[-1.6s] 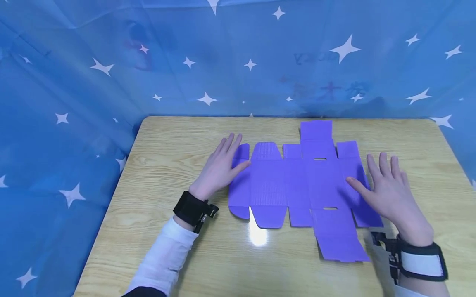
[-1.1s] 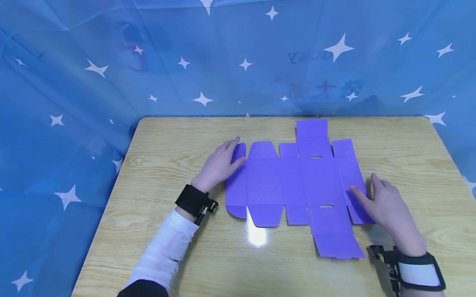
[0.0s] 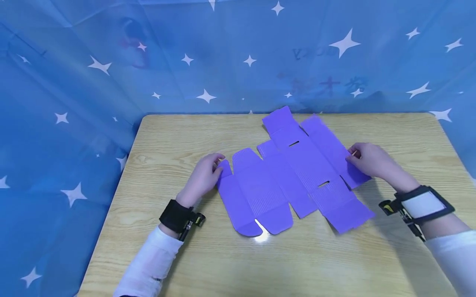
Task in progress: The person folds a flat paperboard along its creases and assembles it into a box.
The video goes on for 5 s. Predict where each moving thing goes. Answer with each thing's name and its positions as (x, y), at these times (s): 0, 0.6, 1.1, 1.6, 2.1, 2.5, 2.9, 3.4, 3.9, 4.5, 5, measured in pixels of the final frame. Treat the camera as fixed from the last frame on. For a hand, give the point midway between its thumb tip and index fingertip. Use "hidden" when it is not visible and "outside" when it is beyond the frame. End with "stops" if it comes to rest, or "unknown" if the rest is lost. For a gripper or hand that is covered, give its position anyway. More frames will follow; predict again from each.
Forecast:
purple paperboard box blank: (287, 177) (278, 172) (280, 174) (280, 173) stops
left hand: (223, 163) (217, 177) (228, 157) (233, 159) (232, 178) (235, 187) (235, 188) (240, 177) (272, 183) unknown
right hand: (347, 156) (323, 136) (357, 164) (356, 185) (349, 159) (335, 138) (335, 137) (335, 136) (336, 137) (335, 133) (308, 127)

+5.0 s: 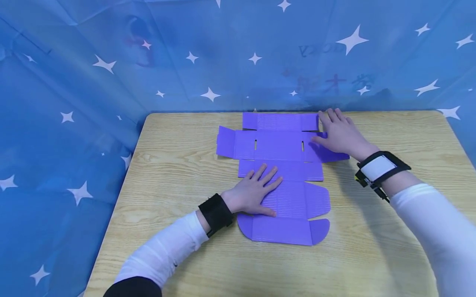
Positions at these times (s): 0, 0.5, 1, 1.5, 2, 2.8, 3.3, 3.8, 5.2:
right hand: (314, 126) (292, 121) (294, 117) (300, 119) (303, 122) (306, 140) (307, 143) (304, 153) (304, 153)

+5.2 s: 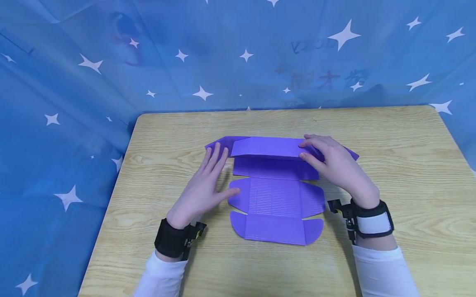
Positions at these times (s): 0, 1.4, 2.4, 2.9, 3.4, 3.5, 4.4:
left hand: (232, 168) (244, 154) (249, 159) (249, 159) (239, 159) (237, 159) (234, 165)

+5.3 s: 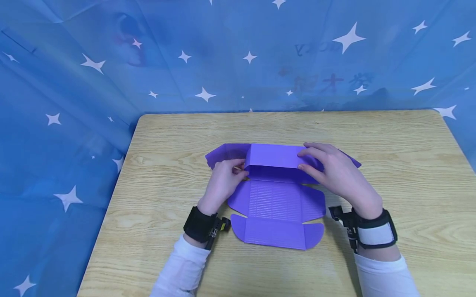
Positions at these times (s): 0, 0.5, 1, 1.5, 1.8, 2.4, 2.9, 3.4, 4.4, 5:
left hand: (247, 167) (249, 168) (250, 169) (251, 170) (250, 169) (250, 169) (245, 166) (235, 153) (231, 155) (235, 163)

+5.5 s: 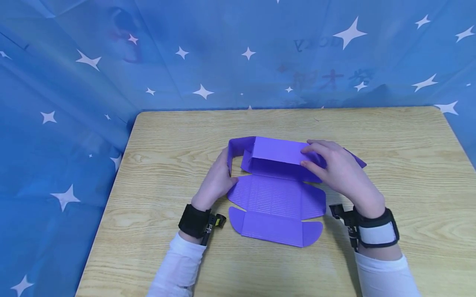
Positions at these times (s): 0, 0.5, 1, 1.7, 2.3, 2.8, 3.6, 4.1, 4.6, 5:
left hand: (234, 161) (240, 166) (249, 169) (256, 160) (256, 157) (253, 158) (248, 161) (246, 162) (248, 163) (249, 165)
right hand: (300, 157) (300, 157) (301, 157) (300, 157) (298, 160) (295, 162) (291, 164) stops

